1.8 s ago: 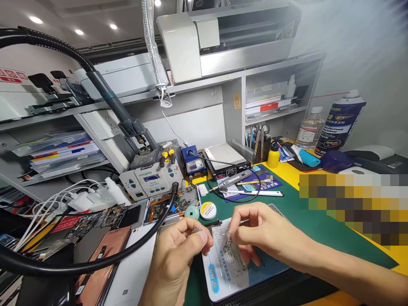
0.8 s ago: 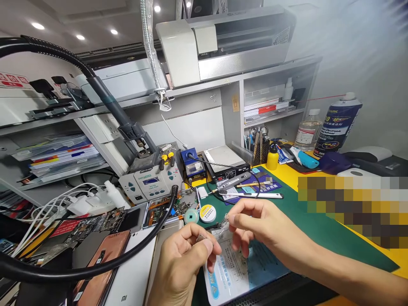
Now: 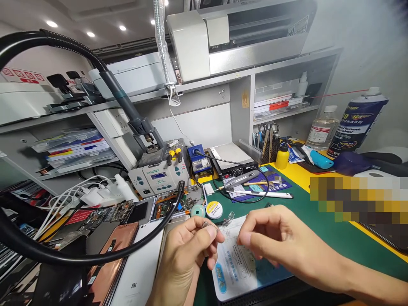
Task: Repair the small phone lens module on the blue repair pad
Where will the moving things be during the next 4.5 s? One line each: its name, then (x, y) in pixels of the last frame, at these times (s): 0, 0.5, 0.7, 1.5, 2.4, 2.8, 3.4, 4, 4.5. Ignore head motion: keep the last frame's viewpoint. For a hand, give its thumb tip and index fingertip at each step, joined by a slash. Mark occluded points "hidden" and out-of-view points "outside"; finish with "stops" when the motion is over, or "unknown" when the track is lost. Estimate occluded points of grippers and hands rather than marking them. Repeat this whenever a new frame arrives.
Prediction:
small lens module with orange flex cable: (211, 235) (209, 236) (210, 236) (209, 239) (213, 242) (220, 248) (231, 258) (227, 255) (228, 254)
clear plastic film strip: (226, 223) (233, 225) (231, 230) (229, 237) (233, 235) hidden hidden hidden hidden
left hand: (218, 225)/(218, 236) (211, 224)/(212, 241) (210, 224)/(212, 242) (210, 229)/(211, 242) (215, 235)/(214, 250) (217, 228)/(216, 245) (234, 257)/(227, 264) (238, 264)/(229, 267) (238, 263)/(229, 265)
right hand: (235, 234)/(245, 252) (233, 230)/(227, 214) (234, 232)/(225, 227) (236, 242)/(233, 242) (242, 238)/(238, 244) (242, 230)/(233, 210) (235, 256)/(241, 267) (238, 257)/(242, 267) (238, 254)/(241, 265)

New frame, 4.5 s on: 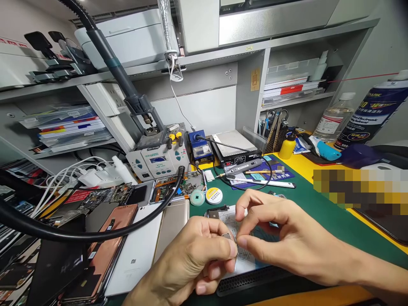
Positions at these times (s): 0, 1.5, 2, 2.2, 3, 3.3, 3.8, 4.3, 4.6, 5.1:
small lens module with orange flex cable: (229, 239) (227, 228) (227, 225) (228, 220) (228, 218) (228, 218) (227, 221) (230, 217) (231, 217) (230, 220)
clear plastic film strip: hidden (251, 229) (254, 224) (254, 224) (256, 221) (257, 222) hidden hidden hidden hidden
left hand: (241, 248)/(231, 249) (237, 238)/(232, 243) (238, 232)/(235, 234) (238, 230)/(238, 236) (233, 221)/(234, 245) (234, 222)/(234, 245) (235, 227)/(228, 244) (234, 225)/(235, 243) (234, 226)/(233, 241) (234, 227)/(227, 237)
right hand: (240, 239)/(243, 250) (240, 233)/(244, 237) (236, 222)/(246, 229) (236, 214)/(247, 221) (235, 216)/(244, 225) (237, 216)/(244, 227) (237, 222)/(243, 230) (239, 217)/(244, 225) (237, 216)/(244, 224) (235, 221)/(240, 230)

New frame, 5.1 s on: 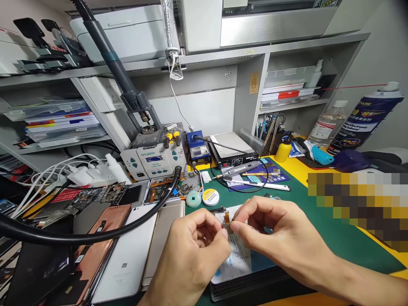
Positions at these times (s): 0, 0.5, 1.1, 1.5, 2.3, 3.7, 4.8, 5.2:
small lens module with orange flex cable: (228, 222) (230, 220) (229, 216) (227, 217) (234, 236) (230, 236) (228, 241) (226, 243)
left hand: (232, 230)/(224, 240) (233, 229)/(229, 238) (227, 215)/(226, 219) (230, 223)/(226, 229) (232, 229)/(231, 235) (232, 231)/(232, 236) (229, 228)/(235, 236) (226, 228)/(228, 239)
right hand: (233, 224)/(238, 233) (235, 223)/(240, 231) (233, 219)/(237, 227) (233, 220)/(237, 226) (233, 224)/(238, 232) (228, 230)/(234, 232) (224, 229)/(232, 231) (226, 226)/(235, 234)

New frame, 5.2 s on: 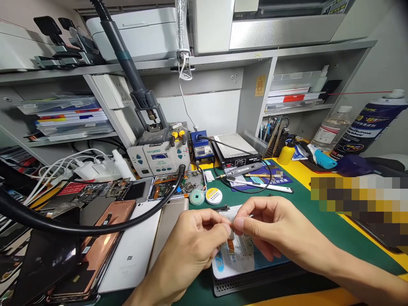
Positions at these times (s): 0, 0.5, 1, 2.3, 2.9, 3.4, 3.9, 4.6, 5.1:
small lens module with orange flex cable: (231, 239) (231, 240) (235, 233) (236, 234) (232, 216) (231, 219) (231, 221) (228, 223) (229, 228)
left hand: (231, 225)/(232, 236) (235, 225)/(231, 235) (236, 222)/(239, 227) (236, 224)/(241, 228) (238, 216)/(235, 215) (237, 217)/(238, 218) (235, 220)/(237, 227) (236, 223)/(235, 233) (240, 232)/(237, 239)
right hand: (232, 223)/(240, 231) (235, 229)/(240, 238) (234, 239)/(240, 242) (237, 230)/(242, 242) (233, 218)/(237, 228) (233, 220)/(234, 233) (235, 219)/(236, 228) (236, 221)/(236, 231) (235, 230)/(239, 235)

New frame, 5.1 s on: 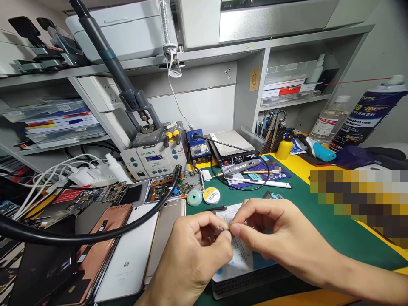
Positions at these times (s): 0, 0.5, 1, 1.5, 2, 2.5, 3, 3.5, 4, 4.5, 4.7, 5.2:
small lens module with orange flex cable: (224, 230) (224, 232) (225, 229) (222, 229) (223, 230) (224, 232) (227, 237) (228, 225) (226, 216) (224, 213) (224, 213) (226, 216)
left hand: (236, 234)/(234, 241) (237, 232)/(232, 243) (239, 232)/(233, 242) (236, 234)/(232, 242) (236, 235)/(231, 242) (240, 245)/(234, 250) (239, 250)/(238, 258) (233, 234)/(234, 244) (228, 218)/(229, 244) (227, 220)/(223, 243) (228, 222)/(225, 240) (233, 225)/(227, 239)
right hand: (231, 232)/(235, 237) (231, 234)/(237, 235) (232, 231)/(238, 234) (230, 238)/(237, 236) (232, 238)/(240, 239) (231, 237)/(238, 241) (228, 236)/(232, 236) (235, 224)/(242, 233) (232, 216)/(238, 226) (228, 228)/(233, 240) (230, 226)/(233, 235) (231, 222)/(239, 230)

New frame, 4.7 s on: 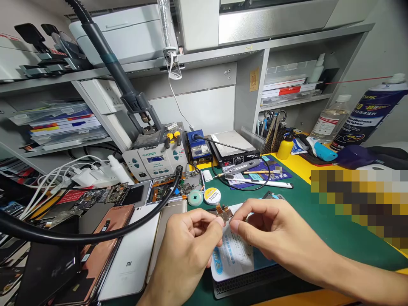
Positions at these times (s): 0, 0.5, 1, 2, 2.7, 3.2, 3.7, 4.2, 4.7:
small lens module with orange flex cable: (224, 213) (226, 216) (225, 216) (223, 210) (230, 231) (232, 241) (235, 226) (235, 226) (239, 246)
clear plastic film strip: hidden hidden (243, 222) (235, 199) (233, 212) (235, 225) (241, 202) (242, 206) (239, 216)
left hand: (228, 222)/(225, 240) (233, 225)/(227, 239) (224, 214)/(220, 235) (223, 211)/(219, 234) (234, 233)/(227, 249) (241, 254)/(232, 266) (233, 224)/(237, 247) (232, 220)/(230, 244) (239, 244)/(229, 248)
right hand: (231, 226)/(234, 235) (232, 222)/(239, 230) (243, 191)/(237, 219) (232, 203)/(236, 216) (231, 220)/(236, 226) (230, 241)/(237, 240) (235, 216)/(242, 218) (235, 216)/(241, 225) (233, 231)/(242, 234)

